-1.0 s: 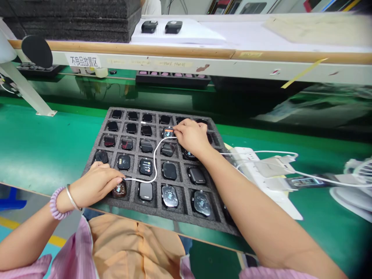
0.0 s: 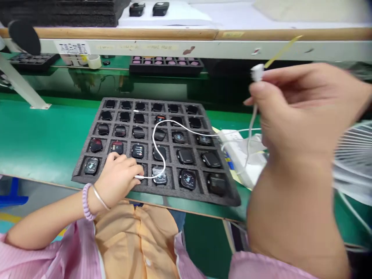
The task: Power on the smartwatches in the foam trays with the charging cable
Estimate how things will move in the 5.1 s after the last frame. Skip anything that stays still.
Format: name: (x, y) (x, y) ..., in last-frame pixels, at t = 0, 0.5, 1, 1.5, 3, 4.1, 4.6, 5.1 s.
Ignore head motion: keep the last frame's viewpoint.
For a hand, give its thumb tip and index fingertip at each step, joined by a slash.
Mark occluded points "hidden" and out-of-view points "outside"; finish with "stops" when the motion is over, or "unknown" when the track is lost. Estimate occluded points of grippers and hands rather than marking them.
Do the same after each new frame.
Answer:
white charging cable: (158, 126) (161, 119) (163, 118) (162, 118) (161, 120) (160, 121) (191, 148) (237, 188)
white charging cable with USB meter: (250, 139) (257, 220) (251, 210) (250, 205) (282, 159) (278, 161) (265, 187) (253, 211)
left hand: (138, 180)/(140, 178) (139, 164)/(139, 165) (140, 163)/(142, 169) stops
right hand: (248, 89)/(244, 86) (230, 161)/(220, 162) (225, 153)/(215, 154) (222, 154)/(214, 154) (193, 153)/(187, 152) (193, 152)/(190, 154) unknown

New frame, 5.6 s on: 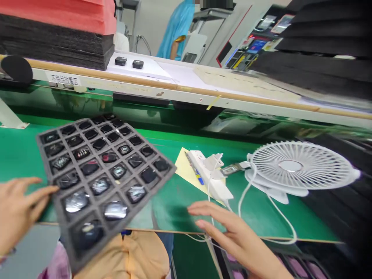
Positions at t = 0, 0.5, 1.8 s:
gray foam tray of black smartwatches: (102, 169) (70, 163) (116, 164)
left hand: (51, 194)/(61, 190) (29, 238)/outside unknown
right hand: (196, 223)/(187, 218) (136, 134)/(136, 135) (200, 231)/(195, 223)

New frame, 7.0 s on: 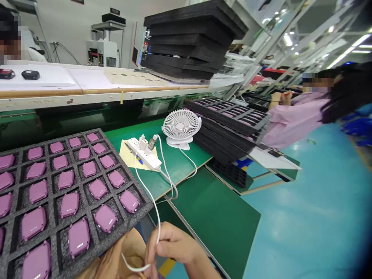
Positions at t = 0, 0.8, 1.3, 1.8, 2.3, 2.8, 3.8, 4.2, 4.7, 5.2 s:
white charging cable: (150, 195) (156, 235) (113, 195) (78, 162) (79, 165) (76, 168) (76, 151) (76, 147) (76, 146) (73, 148)
white charging cable with USB meter: (167, 172) (165, 177) (169, 196) (163, 211) (162, 152) (144, 142) (126, 139) (141, 139) (144, 140) (136, 142)
purple smartwatch: (92, 137) (92, 137) (92, 137) (92, 137) (92, 137) (92, 137) (96, 140) (100, 140) (98, 140) hidden
left hand: (139, 275)/(140, 252) outside/(134, 272) unknown
right hand: (158, 247)/(155, 260) (166, 203)/(173, 212) (180, 257)/(172, 270) (156, 163)/(155, 155) (145, 160)/(150, 157) (134, 159)/(131, 159) (99, 135)/(100, 139) (101, 135)/(99, 139) (100, 135)/(98, 139) (81, 145)/(79, 148)

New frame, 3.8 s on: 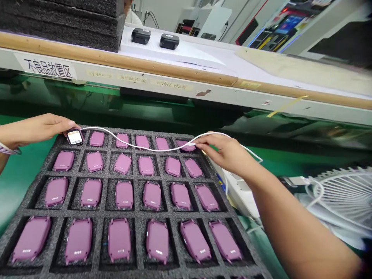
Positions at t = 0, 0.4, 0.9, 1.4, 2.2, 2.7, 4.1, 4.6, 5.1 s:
white charging cable: (157, 150) (158, 144) (160, 145) (161, 149) (161, 133) (151, 141) (118, 130) stops
white charging cable with USB meter: (314, 201) (317, 202) (316, 203) (346, 222) (332, 208) (323, 216) (354, 220) (343, 217) (367, 228)
left hand: (76, 125)/(79, 131) (81, 128)/(82, 134) (81, 130)/(78, 136) (79, 129)/(76, 138) (82, 125)/(82, 129) (96, 145)/(97, 144) (96, 127)/(93, 140) stops
right hand: (197, 143)/(190, 146) (189, 139)/(180, 142) (189, 140)/(182, 143) (167, 145)/(159, 147) (161, 141)/(158, 146) (165, 139)/(159, 144) (165, 130)/(162, 132) (167, 142)/(159, 139) (161, 140)/(156, 132)

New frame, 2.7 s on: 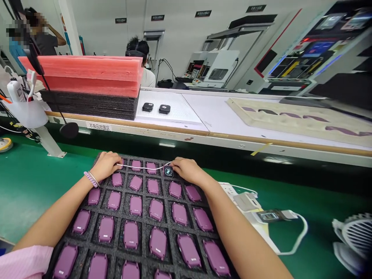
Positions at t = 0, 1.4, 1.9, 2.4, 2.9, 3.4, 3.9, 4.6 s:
white charging cable: (160, 167) (136, 157) stops
white charging cable with USB meter: (298, 244) (293, 238) (295, 239) (292, 239) (291, 237) (287, 237) (294, 238) (296, 242)
left hand: (120, 167)/(120, 166) (121, 154)/(118, 162) stops
right hand: (173, 166)/(169, 170) (170, 160)/(168, 161) (173, 169)/(167, 166) (167, 167)/(164, 161) (161, 167)/(165, 164) (173, 176)/(171, 178) (179, 173)/(176, 175) (174, 166)/(170, 170)

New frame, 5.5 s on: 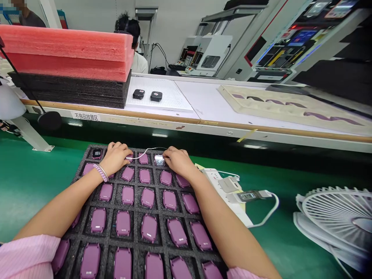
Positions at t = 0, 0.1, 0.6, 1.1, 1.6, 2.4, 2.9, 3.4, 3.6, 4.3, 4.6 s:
white charging cable: (151, 149) (152, 148) (145, 149) (145, 149) (145, 149) (152, 147) (141, 150) (145, 149) (163, 134) (168, 158) (161, 163)
white charging cable with USB meter: (267, 217) (267, 216) (266, 216) (264, 217) (265, 217) (239, 251) (230, 236) (272, 266) (278, 275) (261, 216) (268, 212)
left hand: (130, 160)/(131, 156) (129, 160)/(131, 155) (128, 150)/(127, 157) (128, 150)/(129, 155) (128, 151)/(129, 155) (129, 146)/(127, 146) (108, 160)/(106, 159) (117, 160)/(117, 163) (144, 144)/(145, 147) (102, 144)/(98, 143) (85, 174)/(86, 175)
right hand: (166, 158)/(161, 159) (166, 157)/(162, 160) (149, 160)/(145, 162) (150, 155)/(146, 156) (151, 156)/(146, 156) (195, 182)/(189, 184) (193, 177)/(186, 177) (190, 176)/(184, 173) (189, 176)/(182, 174) (189, 176)/(183, 176) (184, 174)/(184, 176)

